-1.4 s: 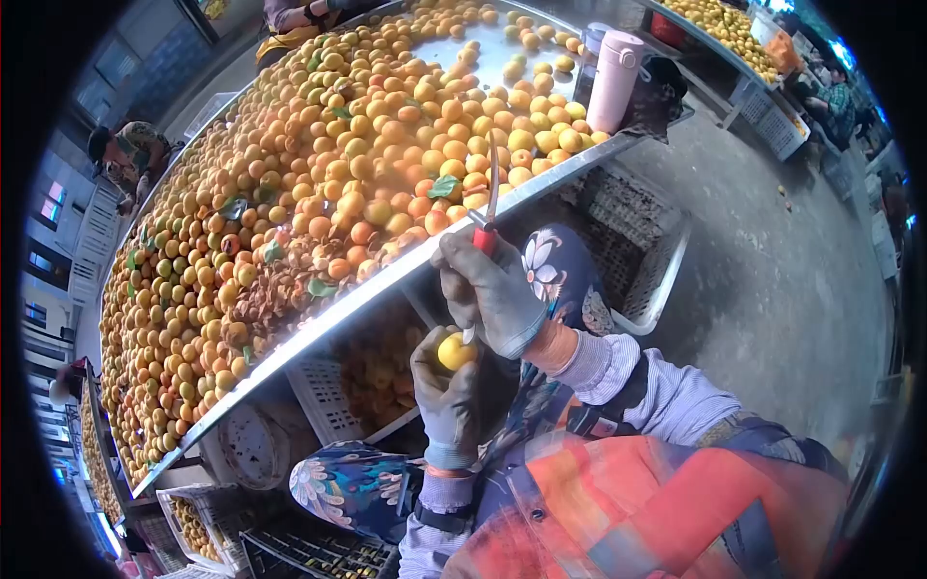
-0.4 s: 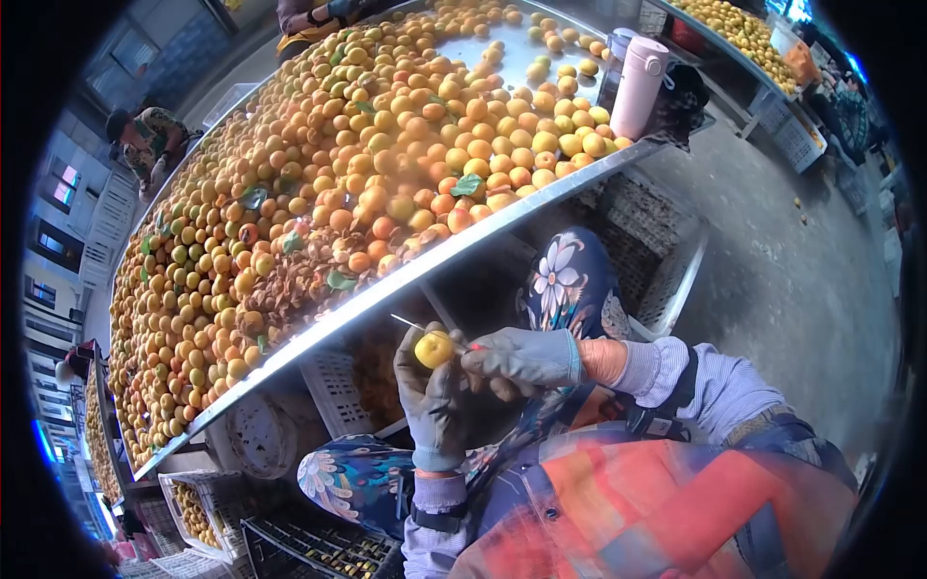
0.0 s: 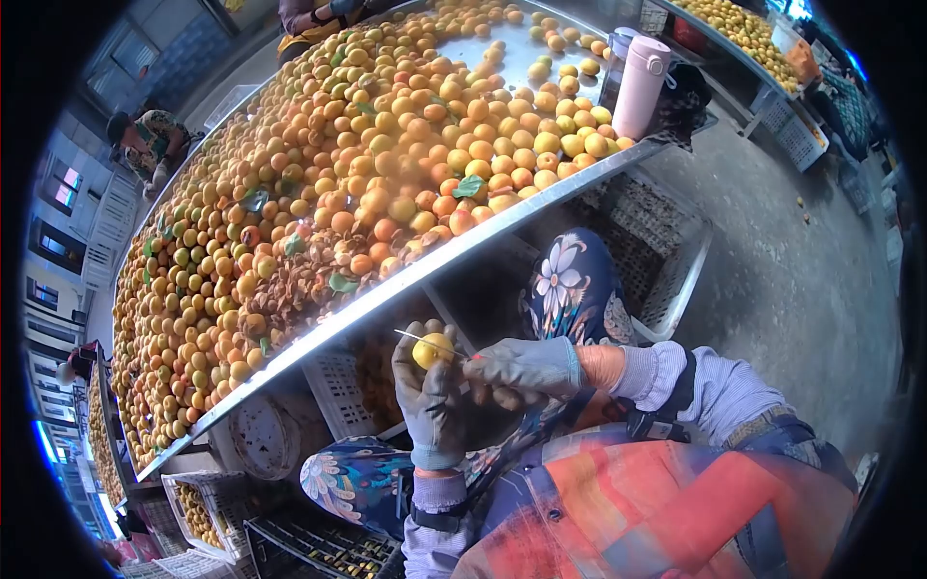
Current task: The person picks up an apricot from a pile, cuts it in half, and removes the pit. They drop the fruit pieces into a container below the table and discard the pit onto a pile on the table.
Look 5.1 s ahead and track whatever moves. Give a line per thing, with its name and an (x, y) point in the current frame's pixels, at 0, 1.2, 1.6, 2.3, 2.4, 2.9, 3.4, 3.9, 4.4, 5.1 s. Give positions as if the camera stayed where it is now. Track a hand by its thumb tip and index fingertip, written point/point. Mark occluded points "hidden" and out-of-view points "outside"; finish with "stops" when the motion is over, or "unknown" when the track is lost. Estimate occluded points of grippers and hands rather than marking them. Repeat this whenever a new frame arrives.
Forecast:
red-handled pitting knife: (469, 359) (455, 346) (461, 352) (463, 368) (461, 368) (454, 351) (453, 358) (425, 380) (414, 318) (405, 342)
yellow apricot: (433, 350) (428, 328) (441, 336) (424, 343) (422, 342) (428, 335) (431, 339) (401, 347) (406, 366) (358, 385)
left hand: (440, 360)/(418, 330) (412, 335)/(423, 312) (421, 335)/(439, 316) (426, 342)/(411, 312) (422, 341)/(415, 314) (424, 332)/(436, 317) (412, 331)/(441, 331) (375, 349)/(414, 331) (412, 366)/(386, 347) (326, 394)/(362, 366)
right hand: (470, 364)/(485, 401) (451, 351)/(466, 384) (458, 355)/(487, 394) (446, 353)/(474, 396) (443, 354)/(473, 399) (441, 348)/(463, 386) (444, 360)/(458, 386) (422, 367)/(438, 409) (402, 336)/(403, 340) (395, 370)/(394, 371)

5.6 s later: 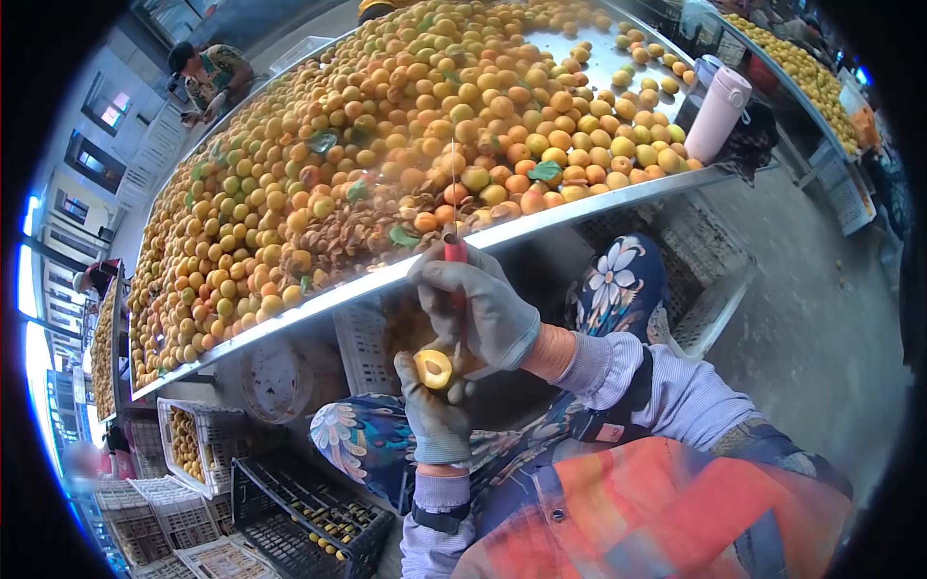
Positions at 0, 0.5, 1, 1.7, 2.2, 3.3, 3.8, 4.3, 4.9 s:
red-handled pitting knife: (455, 250) (479, 293) (526, 254) (529, 256) (571, 220) (578, 187) (569, 190) (560, 196) (497, 263)
yellow apricot: (432, 369) (482, 378) (490, 363) (499, 359) (494, 329) (462, 301) hidden hidden hidden
orange apricot: hidden hidden hidden hidden hidden hidden hidden (410, 175) (440, 247)
left hand: (395, 358)/(434, 348) (448, 354)/(476, 343) (457, 344)/(491, 350) (468, 341)/(496, 347) (495, 322)/(505, 301) (479, 299)/(481, 293) (410, 243)/(404, 227) (415, 181)/(402, 170) (441, 260)/(428, 228)
right hand: (433, 272)/(421, 276) (440, 312)/(450, 336) (499, 249)/(503, 280) (501, 254)/(504, 282) (544, 208)/(541, 236) (557, 185)/(555, 203) (550, 196)/(545, 212) (542, 203)/(539, 220) (511, 267)/(491, 296)

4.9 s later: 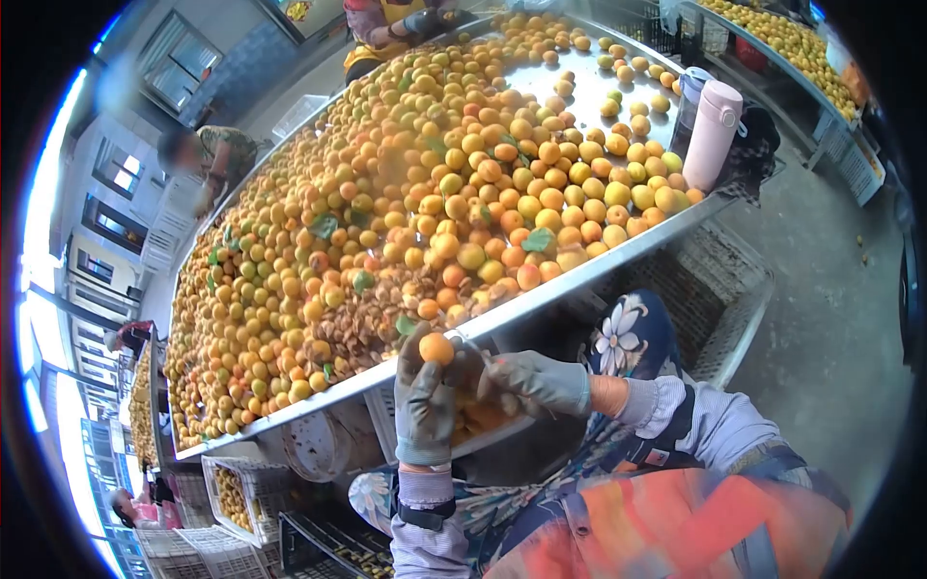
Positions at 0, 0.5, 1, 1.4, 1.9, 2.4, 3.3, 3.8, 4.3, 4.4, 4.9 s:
red-handled pitting knife: (488, 362) (491, 425) (493, 435) (491, 422) (488, 426) (487, 421) hidden hidden hidden (463, 413) (471, 401)
orange apricot: (436, 349) (456, 400) (462, 414) (463, 403) (470, 404) (473, 403) hidden hidden hidden (458, 406) (415, 427)
left hand: (436, 364)/(425, 329) (476, 413)/(444, 380) (479, 428)/(450, 395) (475, 414)/(443, 383) (468, 413)/(462, 381) (471, 409)/(469, 382) unknown
right hand: (498, 370)/(488, 389) (491, 426)/(501, 456) (501, 441)/(504, 466) (494, 427)/(507, 461) (491, 435)/(496, 455) (489, 427)/(489, 441) unknown

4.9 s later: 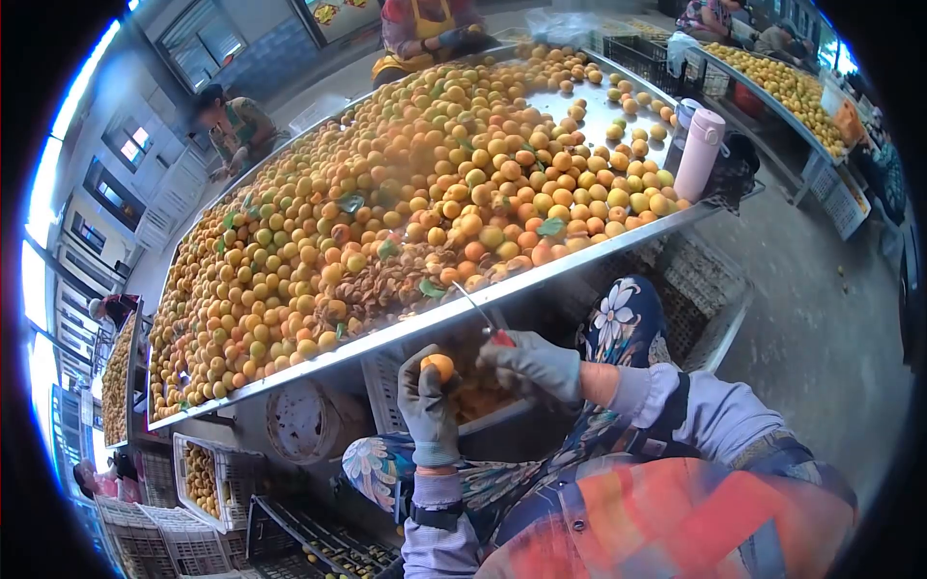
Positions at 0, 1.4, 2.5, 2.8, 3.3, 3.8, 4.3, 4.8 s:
red-handled pitting knife: (498, 337) (484, 291) (507, 320) (517, 313) (522, 304) (593, 223) (584, 252) (574, 263)
orange apricot: (437, 368) (462, 392) (501, 398) (510, 393) (516, 394) (462, 306) (422, 282) hidden
left hand: (429, 365)/(430, 353) (421, 377)/(467, 378) (469, 376)/(498, 379) (503, 374)/(492, 372) (479, 368)/(511, 373) (468, 296)/(474, 298) (438, 267)/(430, 269) (423, 252)/(409, 238)
right hand: (485, 358)/(488, 367) (459, 311)/(450, 316) (480, 328)/(478, 344) (487, 327)/(485, 336) (497, 306)/(493, 315) (569, 214)/(558, 228) (572, 251)/(563, 264) (561, 267)/(554, 283)

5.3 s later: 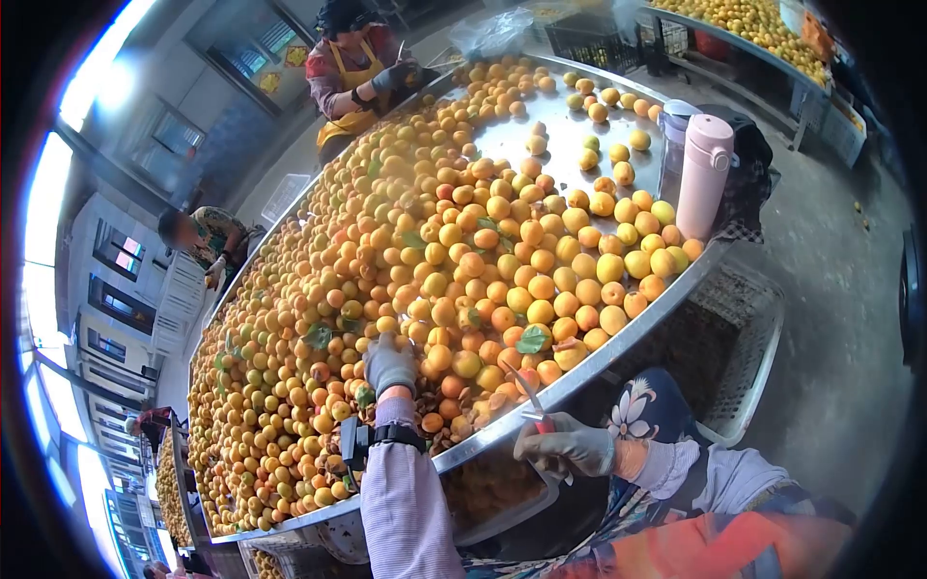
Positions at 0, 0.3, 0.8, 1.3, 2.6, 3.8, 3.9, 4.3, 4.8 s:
red-handled pitting knife: (543, 424) (539, 430) (514, 497) (511, 503) (504, 505) (521, 524) (519, 523) (519, 529) (511, 521)
orange apricot: (391, 339) (380, 347) (468, 478) (483, 505) (475, 509) (490, 517) (492, 518) (496, 515) (496, 506)
left hand: (409, 348)/(391, 337) (384, 352)/(377, 339) (460, 494)/(458, 460) (492, 521)/(495, 502) (507, 530)/(487, 493) (484, 531)/(487, 495) (482, 532)/(496, 497) (489, 524)/(495, 492) (475, 510)/(508, 489)
right hand: (526, 442)/(523, 453) (520, 442)/(515, 456) (511, 511)/(510, 517) (518, 522)/(499, 518) (521, 528)/(502, 515) (509, 540)/(525, 547) (512, 539)/(520, 538) (512, 542)/(531, 550) (507, 531)/(520, 539)

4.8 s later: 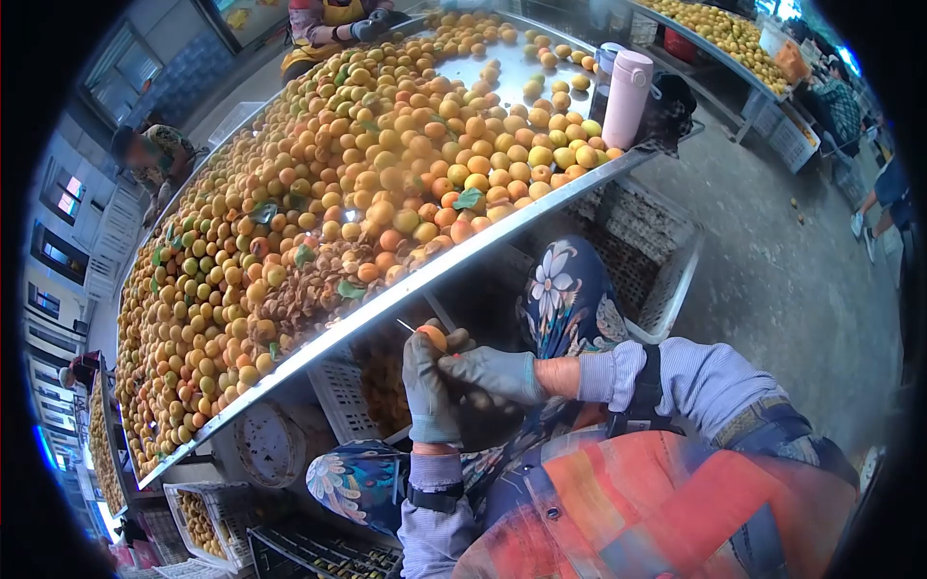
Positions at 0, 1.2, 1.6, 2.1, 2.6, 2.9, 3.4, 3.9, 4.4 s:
red-handled pitting knife: (446, 359) (380, 336) (372, 339) (375, 335) (426, 312) (471, 280) (464, 242) (468, 276) (474, 271)
orange apricot: (430, 340) (362, 375) (360, 374) (372, 372) (356, 370) (356, 368) (417, 367) (459, 369) (464, 361)
left hand: (410, 338)/(442, 328) (374, 372)/(349, 356) (368, 376)/(344, 355) (384, 371)/(357, 345) (327, 363)/(337, 343) (326, 354)/(339, 339) (382, 361)/(420, 342) (435, 363)/(462, 353) (450, 354)/(464, 346)
right hand: (443, 363)/(455, 389) (364, 355)/(371, 355) (360, 358)/(362, 360) (365, 362)/(368, 365) (412, 340)/(417, 341) (460, 305)/(466, 294) (443, 248)/(435, 270) (431, 284)/(432, 310) (448, 276)/(444, 297)

